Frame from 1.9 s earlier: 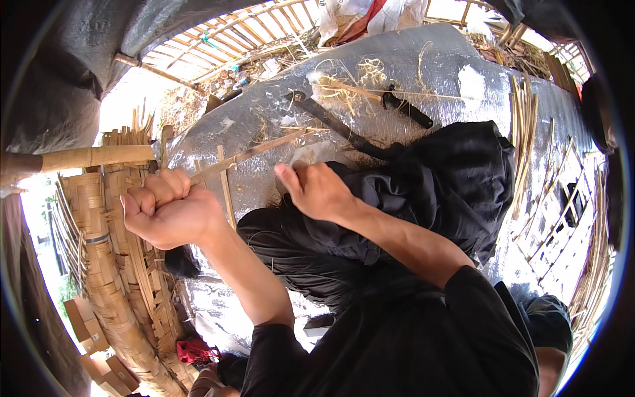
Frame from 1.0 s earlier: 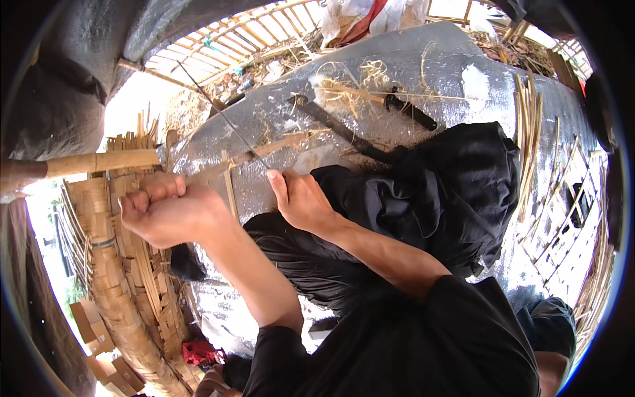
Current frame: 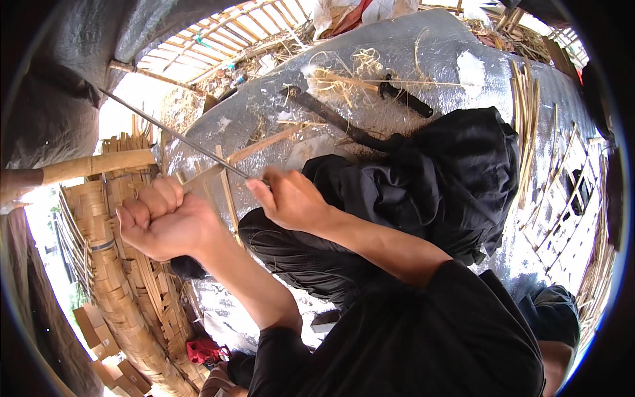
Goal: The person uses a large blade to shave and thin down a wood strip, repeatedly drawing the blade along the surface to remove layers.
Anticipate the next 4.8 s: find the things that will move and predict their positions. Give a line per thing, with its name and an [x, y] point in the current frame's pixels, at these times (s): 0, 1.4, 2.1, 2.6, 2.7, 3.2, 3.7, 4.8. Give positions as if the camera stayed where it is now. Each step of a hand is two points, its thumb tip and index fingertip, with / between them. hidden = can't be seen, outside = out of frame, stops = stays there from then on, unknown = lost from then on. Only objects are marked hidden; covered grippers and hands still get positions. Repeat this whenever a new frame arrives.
long flat bamboo strip: [226, 163] [228, 160] [219, 171] [199, 196] [211, 183] [223, 200] [225, 198] [239, 206]
large knife with shiny metal handle: [203, 152] hidden [317, 137] [322, 125] [326, 126] [329, 139] stops
left hand: [121, 207]/[147, 231] [113, 214]/[139, 234] [116, 232]/[138, 247] [121, 307]/[143, 313] [127, 301]/[148, 308] [147, 295]/[162, 302] [161, 310]/[175, 317] [157, 310]/[176, 306]
right hand: [253, 182]/[274, 191] [286, 168]/[302, 181] [330, 156]/[344, 172] [329, 165]/[347, 158] [326, 162]/[343, 145] [328, 102]/[312, 102] [343, 81]/[350, 85] [328, 101]/[332, 122]

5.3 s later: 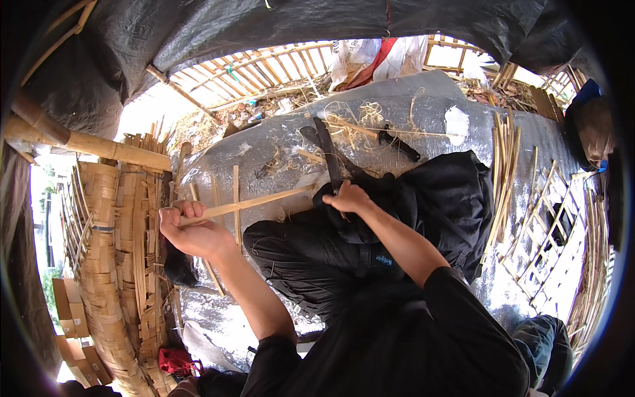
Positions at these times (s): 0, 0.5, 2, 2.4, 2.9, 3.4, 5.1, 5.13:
long flat bamboo strip: [243, 204] [240, 179] [249, 179] [256, 178] [279, 204] [309, 131] [293, 171] [294, 171]
large knife with shiny metal handle: [332, 164] [335, 149] [307, 176] [320, 177] [324, 131] [330, 84] [312, 167] [311, 168]
left hand: [157, 215]/[175, 228] [172, 183]/[188, 197] [172, 192]/[191, 205] [173, 199]/[189, 212] [188, 309]/[217, 289] [244, 105]/[252, 94] [203, 194]/[243, 204] [206, 193]/[245, 203]
right hand: [327, 203]/[345, 193] [334, 180]/[349, 186] [321, 191]/[332, 216] [331, 198]/[338, 214] [306, 162]/[310, 170] [306, 129]/[311, 133] [323, 190]/[328, 214] [326, 189]/[332, 213]

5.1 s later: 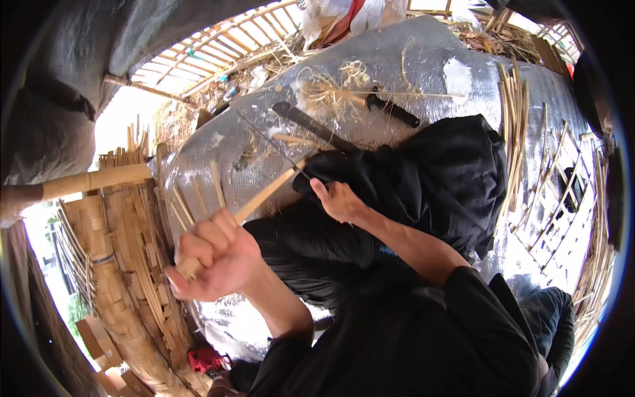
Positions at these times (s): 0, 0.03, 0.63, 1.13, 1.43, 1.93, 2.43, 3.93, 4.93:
long flat bamboo strip: [253, 203] [253, 205] [254, 207] [250, 212] [246, 215] [232, 212] [230, 204] [252, 188] [240, 199]
large knife with shiny metal handle: [288, 160] [287, 160] [272, 172] [252, 185] [260, 183] [250, 184] [300, 160] hidden [271, 174]
left hand: [159, 272]/[205, 261] [160, 273]/[207, 262] [170, 296]/[206, 284] [169, 303]/[209, 288] [169, 298]/[205, 283] [139, 285]/[169, 274] [132, 265]/[161, 257] [153, 231]/[180, 250] [136, 244]/[164, 263]
right hand: [305, 185]/[317, 206] [309, 182]/[321, 205] [304, 193]/[322, 213] [300, 206]/[313, 219] [296, 200]/[315, 216] [283, 206]/[299, 220] [315, 183]/[326, 203] [310, 180]/[320, 202] [294, 189]/[313, 209]

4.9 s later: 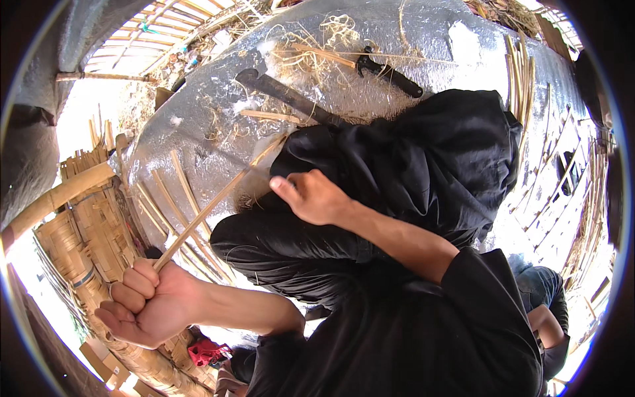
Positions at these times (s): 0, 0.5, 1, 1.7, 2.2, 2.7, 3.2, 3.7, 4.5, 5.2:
long flat bamboo strip: [206, 212] [207, 218] [173, 248] [196, 258] [212, 265] [171, 263] [322, 225] [409, 194] [453, 186] [443, 181]
large knife with shiny metal handle: [243, 165] [269, 156] [283, 126] [291, 136] [297, 143] [287, 137] [284, 165] stops
left hand: [99, 308]/[136, 316] [117, 302]/[145, 311] [122, 364]/[147, 363] [147, 353]/[167, 322] [160, 364]/[184, 328] [128, 367]/[137, 344] [165, 302]/[183, 299] [213, 260]/[237, 244] [229, 212]/[220, 193] [193, 210]/[190, 173]
right hand: [274, 180]/[298, 198] [288, 171]/[309, 188] [306, 147]/[327, 168] [272, 215]/[295, 220] [307, 157]/[329, 180] [304, 182]/[321, 157] [422, 129]/[394, 143] [490, 135]/[472, 139] [506, 177]/[500, 167] [483, 176]/[479, 157]

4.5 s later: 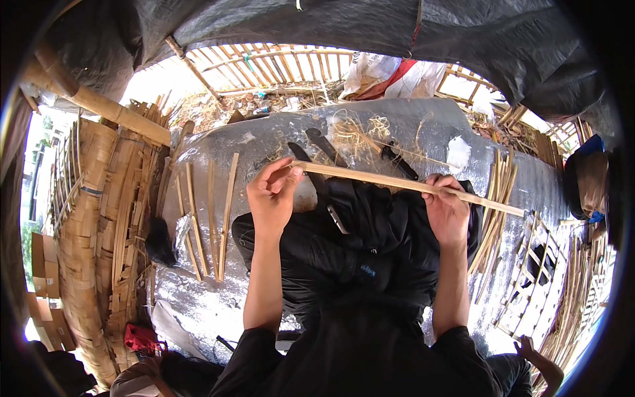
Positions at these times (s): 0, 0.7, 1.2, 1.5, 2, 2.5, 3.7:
long flat bamboo strip: [409, 185] [405, 186] [388, 188] [393, 172] [388, 119] [367, 107] [251, 223]
left hand: [296, 169]/[294, 161] [278, 159]/[277, 149] [270, 187]/[275, 188] [257, 181]/[256, 180] [339, 198]/[329, 180] [325, 215]/[322, 211] [164, 254]/[220, 246]
right hand: [444, 193]/[438, 185] [430, 192]/[426, 179] [401, 190]/[399, 178] [410, 171]/[405, 165] [379, 96]/[383, 112] [352, 119]/[355, 124] [283, 216]/[276, 195]

